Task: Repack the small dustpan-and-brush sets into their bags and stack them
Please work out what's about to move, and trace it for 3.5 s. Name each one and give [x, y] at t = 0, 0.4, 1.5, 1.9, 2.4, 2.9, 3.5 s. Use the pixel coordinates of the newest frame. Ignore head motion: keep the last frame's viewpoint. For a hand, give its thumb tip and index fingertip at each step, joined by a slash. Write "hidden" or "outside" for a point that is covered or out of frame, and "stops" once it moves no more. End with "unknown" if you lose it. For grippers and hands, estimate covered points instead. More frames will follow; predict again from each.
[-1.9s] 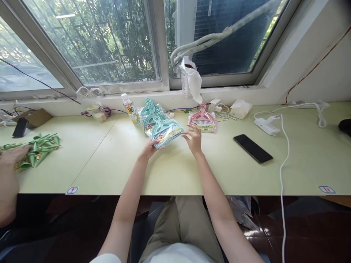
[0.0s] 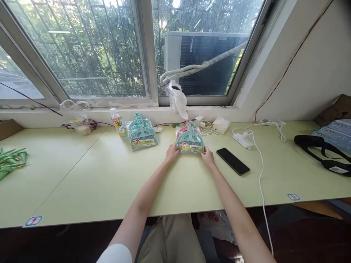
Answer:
left hand: [181, 148]/[180, 147] [180, 142]/[178, 139] [189, 148]/[194, 143] [188, 147]/[192, 141] [187, 148]/[192, 141] [187, 147]/[190, 140] [186, 146]/[189, 138]
right hand: [198, 151]/[200, 148] [197, 145]/[199, 141] [217, 152]/[228, 144] [225, 158]/[235, 153] [226, 158]/[237, 154] [228, 157]/[237, 153] [196, 147]/[194, 140]

